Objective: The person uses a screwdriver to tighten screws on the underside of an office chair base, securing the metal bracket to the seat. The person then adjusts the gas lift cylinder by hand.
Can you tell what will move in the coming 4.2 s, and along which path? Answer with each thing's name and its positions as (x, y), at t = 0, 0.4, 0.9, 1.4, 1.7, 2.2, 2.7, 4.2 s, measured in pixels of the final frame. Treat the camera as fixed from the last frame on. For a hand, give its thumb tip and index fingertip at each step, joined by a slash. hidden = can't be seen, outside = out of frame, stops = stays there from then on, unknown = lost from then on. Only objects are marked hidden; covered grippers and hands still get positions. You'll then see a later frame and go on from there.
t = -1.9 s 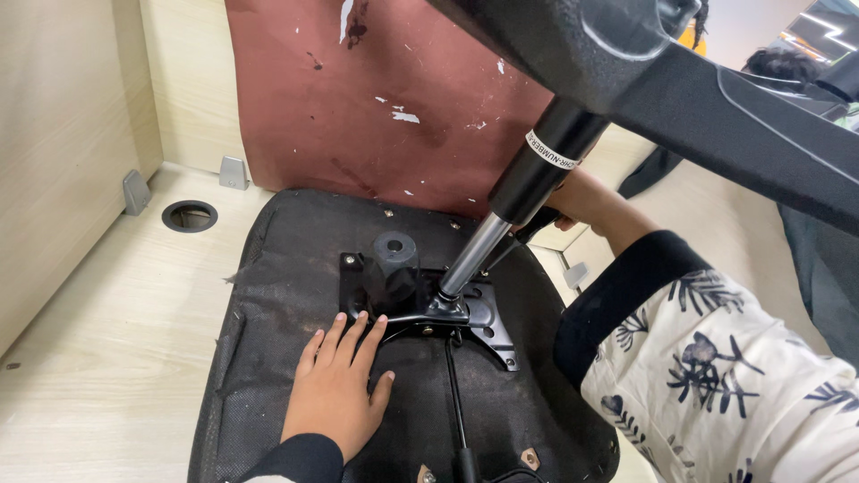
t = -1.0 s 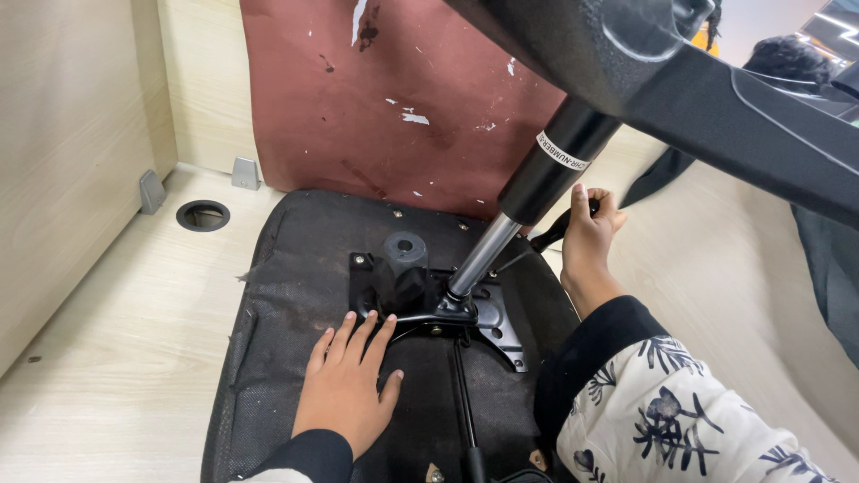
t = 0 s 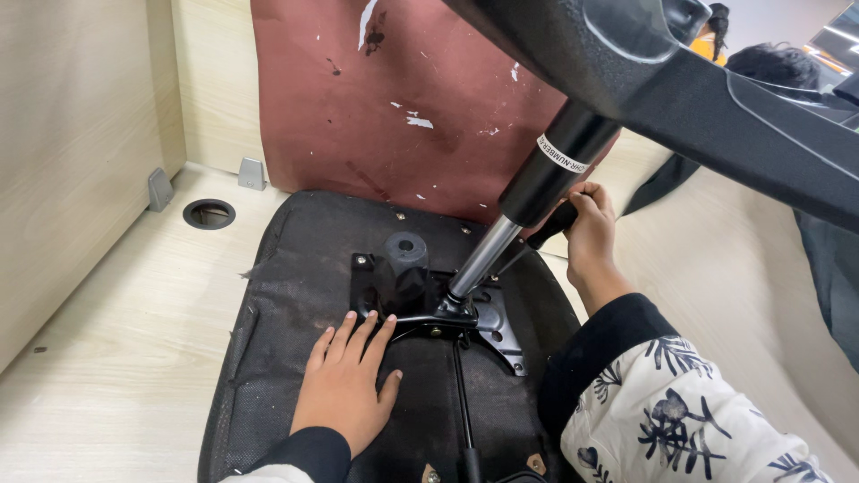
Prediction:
right hand: (580, 191)/(571, 189) (591, 178)/(570, 196) (590, 185)/(575, 195) (578, 188)/(584, 201) (582, 189)/(585, 200) (595, 197)/(582, 197) (588, 191)/(576, 196) (558, 200)/(552, 204)

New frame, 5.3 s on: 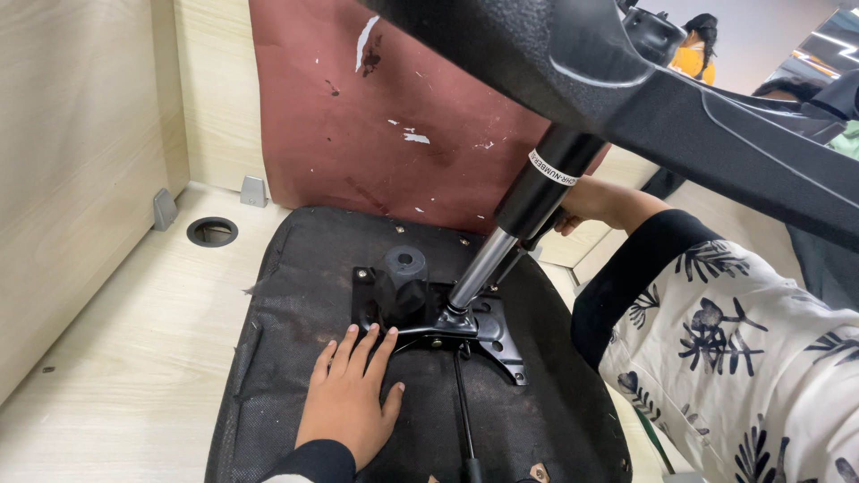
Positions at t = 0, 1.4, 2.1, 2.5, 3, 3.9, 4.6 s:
right hand: (536, 193)/(537, 216) (542, 200)/(541, 209) (543, 199)/(543, 212) (551, 200)/(548, 200) (548, 215)/(546, 186) (545, 191)/(545, 214) (533, 196)/(533, 213)

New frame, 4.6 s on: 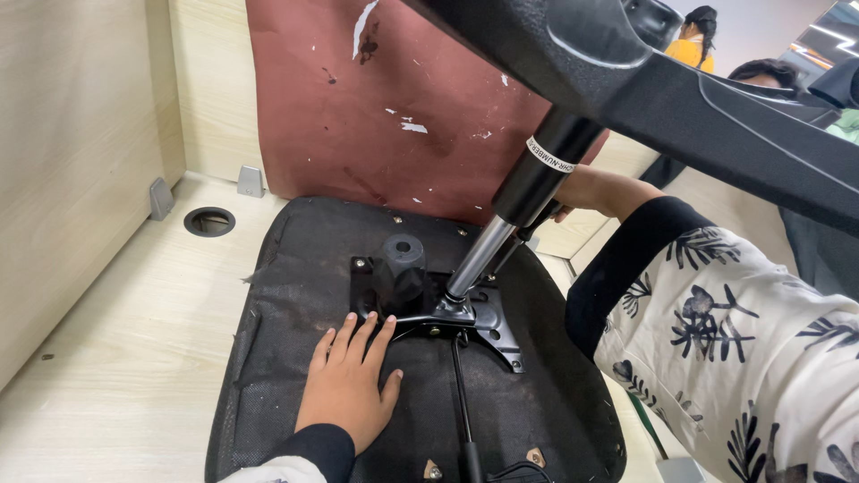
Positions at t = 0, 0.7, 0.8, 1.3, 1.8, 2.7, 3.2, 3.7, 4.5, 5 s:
left hand: (398, 372)/(390, 313) (396, 373)/(389, 314) (396, 373)/(389, 312) (395, 369)/(387, 311) (395, 369)/(387, 309) (398, 371)/(392, 312) (399, 370)/(393, 311) (398, 372)/(394, 311) (397, 373)/(392, 311) (429, 303)/(368, 255)
right hand: (529, 189)/(530, 206) (532, 189)/(528, 203) (535, 184)/(530, 204) (533, 200)/(527, 204) (534, 184)/(540, 210) (531, 191)/(537, 213) (554, 214)/(542, 198) (545, 209)/(540, 190) (548, 176)/(560, 181) (554, 177)/(561, 180)

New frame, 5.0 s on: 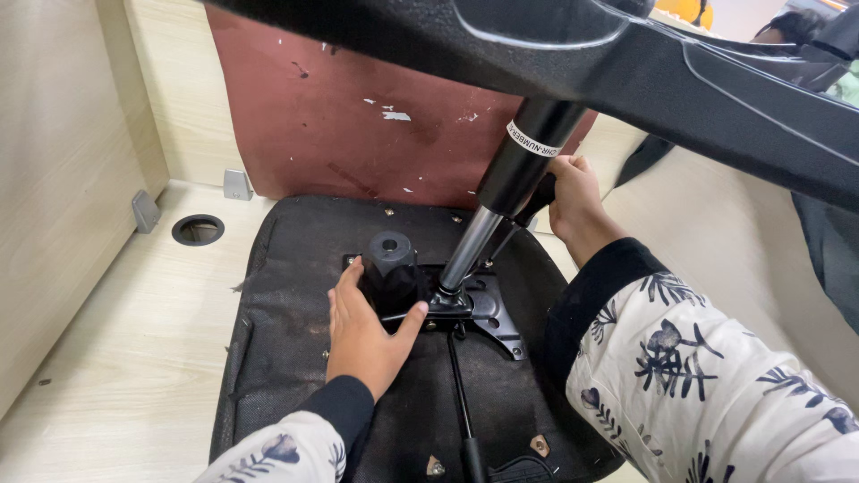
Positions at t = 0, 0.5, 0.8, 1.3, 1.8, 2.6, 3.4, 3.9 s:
left hand: (420, 305)/(354, 260) (424, 254)/(404, 232) (432, 231)/(395, 231) (412, 233)/(395, 241) (418, 243)/(401, 254) (417, 255)/(406, 253) (427, 242)/(408, 243) (417, 245)/(409, 244)
right hand: (546, 158)/(554, 160) (563, 155)/(563, 170) (558, 175)/(563, 190) (543, 178)/(555, 192) (542, 186)/(544, 195) (523, 201)/(523, 203) (534, 195)/(523, 184) (530, 170)/(531, 165)

